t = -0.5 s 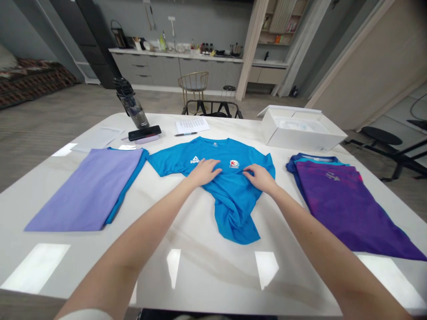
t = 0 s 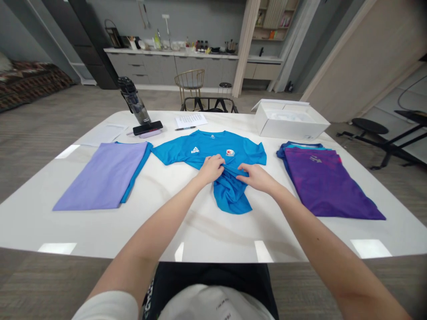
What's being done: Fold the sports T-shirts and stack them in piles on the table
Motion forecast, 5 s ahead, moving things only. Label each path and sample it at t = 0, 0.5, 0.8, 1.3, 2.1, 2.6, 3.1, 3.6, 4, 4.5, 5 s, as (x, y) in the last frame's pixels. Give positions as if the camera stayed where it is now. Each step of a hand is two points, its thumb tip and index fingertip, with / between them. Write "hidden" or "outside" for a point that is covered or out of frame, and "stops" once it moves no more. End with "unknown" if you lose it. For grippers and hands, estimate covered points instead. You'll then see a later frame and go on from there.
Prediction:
blue sports T-shirt with chest logos: (223, 166) (210, 180) (209, 178) (207, 182) (214, 191) (214, 190) (213, 189) (216, 187) stops
left hand: (220, 167)/(225, 168) (183, 202)/(196, 202) (211, 223)/(216, 216) (183, 229)/(186, 227) (184, 239)/(179, 236) (187, 255)/(183, 254) (194, 236)/(192, 212) (189, 160)/(181, 151) (185, 152)/(176, 148) (192, 145)/(186, 141) (190, 144)/(178, 142)
right hand: (238, 177)/(237, 173) (211, 219)/(205, 214) (238, 202)/(234, 200) (227, 220)/(223, 216) (271, 241)/(267, 236) (275, 250)/(285, 261) (253, 221)/(252, 204) (252, 157)/(253, 155) (249, 154)/(253, 150) (243, 142)/(248, 140) (247, 142)/(252, 140)

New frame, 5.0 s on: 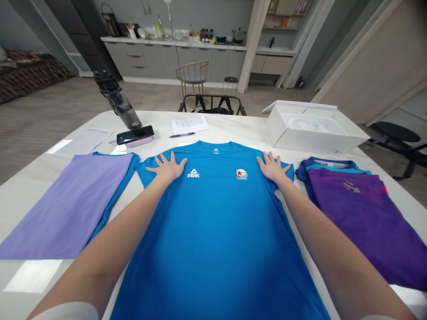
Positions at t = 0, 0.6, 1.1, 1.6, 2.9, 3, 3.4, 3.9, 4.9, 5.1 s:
blue sports T-shirt with chest logos: (217, 212) (222, 211) (226, 210) (210, 210) (200, 218) (201, 216) (204, 229) (200, 234) (193, 245) (194, 236)
left hand: (186, 158)/(171, 153) (234, 145)/(235, 141) (237, 143)/(238, 142) unknown
right hand: (257, 157)/(263, 152) (285, 161)/(284, 161) (284, 160)/(288, 161) (229, 140)/(225, 141) (225, 159)/(226, 151) (224, 172)/(224, 163) (235, 223)/(232, 215) (264, 312)/(275, 318) (213, 316)/(220, 309) (209, 276)/(215, 273)

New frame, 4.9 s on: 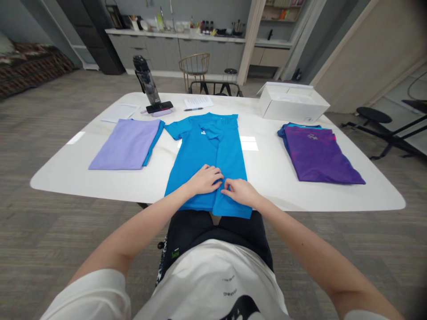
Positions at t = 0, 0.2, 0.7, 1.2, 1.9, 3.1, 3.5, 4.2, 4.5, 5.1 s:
blue sports T-shirt with chest logos: (210, 158) (210, 156) (207, 160) (207, 159) (215, 157) (220, 162) stops
left hand: (221, 183)/(222, 181) (213, 170)/(215, 168) (181, 128)/(183, 127) (174, 123)/(172, 124) (216, 107)/(216, 111) (215, 120)/(215, 116) (217, 141)/(216, 142) (203, 166)/(200, 164) (201, 175)/(198, 172) (198, 190)/(195, 192)
right hand: (222, 190)/(226, 190) (219, 174)/(223, 175) (198, 128)/(198, 129) (191, 118)/(190, 117) (217, 112)/(215, 111) (234, 122)/(235, 120) (222, 137)/(222, 135) (210, 163)/(205, 161) (213, 163)/(209, 163) (206, 180)/(204, 180)

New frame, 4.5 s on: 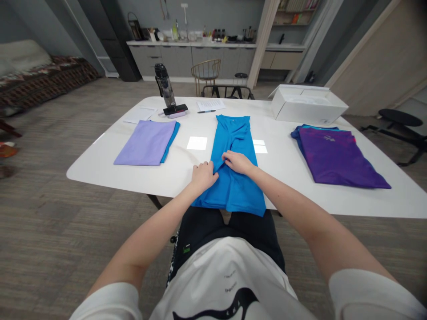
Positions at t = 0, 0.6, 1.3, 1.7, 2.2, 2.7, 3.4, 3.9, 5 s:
blue sports T-shirt with chest logos: (232, 158) (233, 157) (234, 160) (234, 159) (235, 159) (236, 154) (235, 147) (234, 146) (233, 138)
left hand: (215, 172)/(212, 170) (213, 187)/(209, 188) (224, 201)/(225, 198) (221, 199)/(229, 201) (209, 196)/(219, 203) (228, 178)/(228, 180) (227, 138)/(222, 139) (228, 133)/(225, 134) (224, 113)/(226, 108)
right hand: (226, 161)/(222, 161) (219, 178)/(218, 177) (235, 190)/(226, 188) (240, 199)/(233, 196) (266, 196)/(260, 201) (259, 181)/(259, 183) (248, 142)/(252, 145) (247, 140)/(250, 142) (247, 117)/(247, 115)

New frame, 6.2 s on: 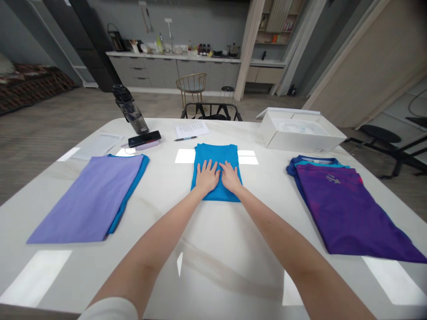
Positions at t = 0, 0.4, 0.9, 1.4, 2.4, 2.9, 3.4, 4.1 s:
blue sports T-shirt with chest logos: (218, 172) (218, 172) (218, 172) (218, 172) (218, 177) (222, 209) (222, 205) (236, 211)
left hand: (219, 171)/(217, 163) (217, 184)/(214, 172) (217, 196)/(210, 179) (217, 202)/(219, 187) (188, 209)/(195, 207) (188, 252)/(196, 250) (203, 177)/(197, 169) (235, 174)/(237, 171)
right hand: (223, 171)/(220, 164) (218, 181)/(220, 170) (222, 196)/(228, 180) (220, 204)/(220, 189) (249, 210)/(245, 210) (257, 245)/(255, 247) (238, 174)/(242, 169) (280, 189)/(277, 184)

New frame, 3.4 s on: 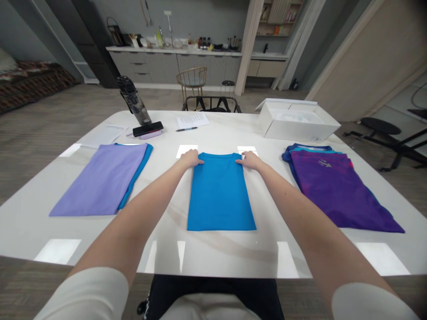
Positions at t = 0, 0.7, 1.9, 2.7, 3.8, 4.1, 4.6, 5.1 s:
blue sports T-shirt with chest logos: (221, 189) (233, 190) (363, 199) (342, 189) stops
lavender sports T-shirt: (101, 179) (101, 179) (101, 179) (101, 179) (103, 178) (101, 179) (103, 171) (191, 164)
left hand: (203, 163)/(198, 156) (232, 155)/(234, 153) (334, 153)/(328, 150) (257, 167)/(259, 167) (111, 175)/(116, 174) (105, 177)/(109, 176) (125, 173)/(125, 170) (205, 171)/(208, 160)
right hand: (236, 160)/(240, 155) (273, 168)/(270, 165) (415, 157)/(406, 154) (279, 168)/(276, 166) (136, 181)/(137, 181) (118, 177)/(117, 173) (139, 170)/(140, 171) (227, 178)/(230, 179)

